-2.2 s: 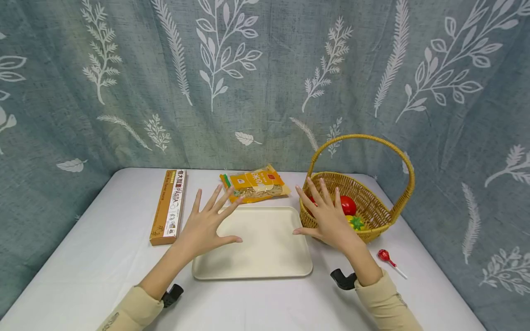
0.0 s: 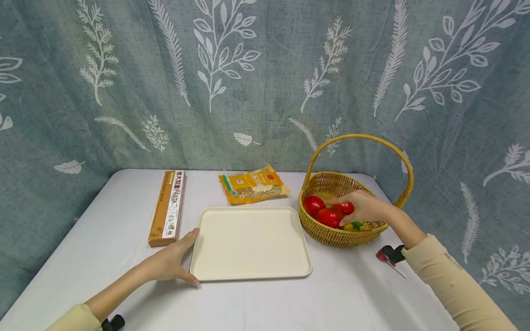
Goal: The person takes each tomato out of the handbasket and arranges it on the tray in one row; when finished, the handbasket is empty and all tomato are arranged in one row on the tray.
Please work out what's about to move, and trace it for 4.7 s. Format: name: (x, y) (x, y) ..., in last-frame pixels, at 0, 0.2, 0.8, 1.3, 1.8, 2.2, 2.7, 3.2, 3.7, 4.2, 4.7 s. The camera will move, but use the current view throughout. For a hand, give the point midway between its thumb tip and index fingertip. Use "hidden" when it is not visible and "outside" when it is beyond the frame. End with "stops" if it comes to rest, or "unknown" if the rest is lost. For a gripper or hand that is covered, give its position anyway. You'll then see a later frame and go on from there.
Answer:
red and yellow tomato with green stem: (329, 219) (329, 219) (331, 220) (330, 218) (331, 214) (332, 210) (329, 205) (321, 204) (305, 207) (288, 213) (268, 218)
right hand: (335, 212) (335, 215) (335, 218) (336, 215) (338, 210) (339, 207) (339, 203) (332, 202) (317, 206) (300, 210) (279, 214)

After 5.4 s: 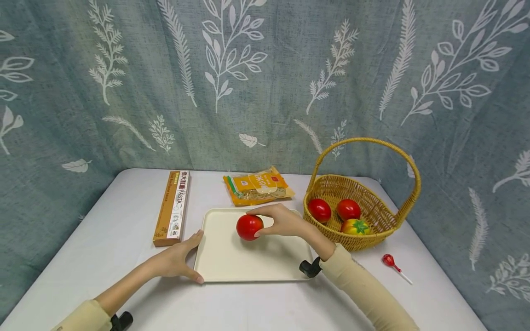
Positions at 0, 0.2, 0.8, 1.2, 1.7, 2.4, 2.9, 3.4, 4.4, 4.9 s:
red and yellow tomato with green stem: (249, 227) (245, 228) (241, 229) (234, 230) (234, 233) (220, 233) stops
right hand: (258, 222) (253, 222) (245, 225) (237, 227) (239, 227) (225, 230) (222, 230) (222, 231) (226, 229) (233, 225)

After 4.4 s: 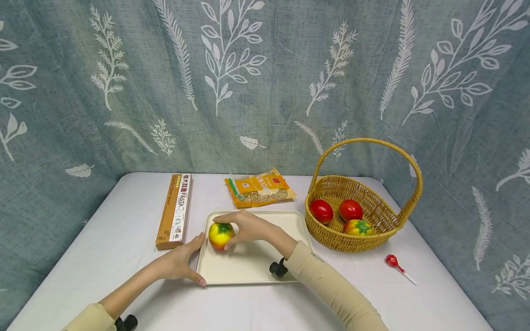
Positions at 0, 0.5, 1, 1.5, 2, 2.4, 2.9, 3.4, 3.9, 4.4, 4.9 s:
right hand: (227, 232) (235, 227) (268, 221) (298, 213) (319, 203) (332, 198) (340, 193) (341, 190) (341, 188) (343, 196) (346, 201)

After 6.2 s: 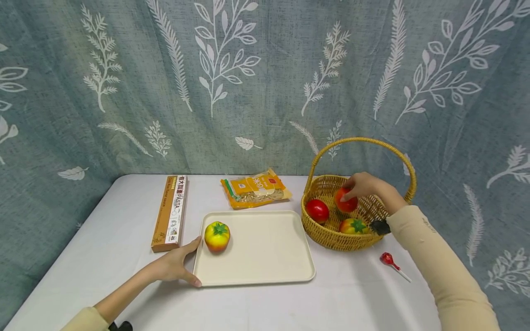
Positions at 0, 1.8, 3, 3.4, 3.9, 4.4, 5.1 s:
red and yellow tomato with green stem: (346, 200) (320, 195) (280, 213) (270, 220) (257, 228) (247, 236) (249, 237)
right hand: (345, 192) (331, 190) (293, 207) (280, 213) (269, 222) (258, 228) (259, 233)

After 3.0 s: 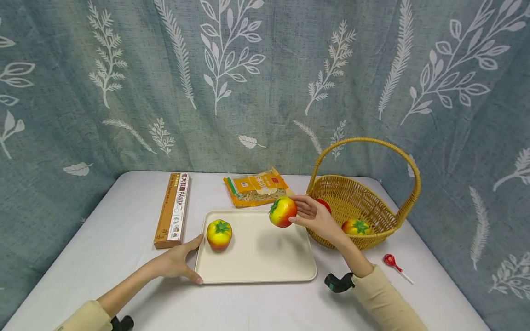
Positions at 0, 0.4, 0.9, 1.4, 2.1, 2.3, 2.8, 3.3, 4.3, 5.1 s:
red and yellow tomato with green stem: (283, 212) (272, 219) (259, 227) (249, 234) (251, 236) (250, 236) (248, 235) stops
right hand: (296, 206) (283, 213) (271, 221) (260, 227) (261, 232) (260, 232) (259, 231) (257, 229) (265, 227) (289, 220)

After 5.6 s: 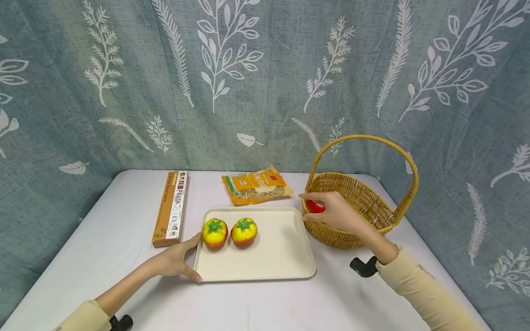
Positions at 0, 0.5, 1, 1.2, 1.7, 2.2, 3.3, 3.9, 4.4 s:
red and yellow tomato with green stem: (316, 206) (316, 206) (316, 206) (316, 206) (318, 209) (318, 209) (326, 203) (330, 199) (328, 198)
right hand: (305, 207) (317, 198) (317, 193) (316, 194) (315, 199) (317, 205) (325, 196) (330, 192) (331, 192)

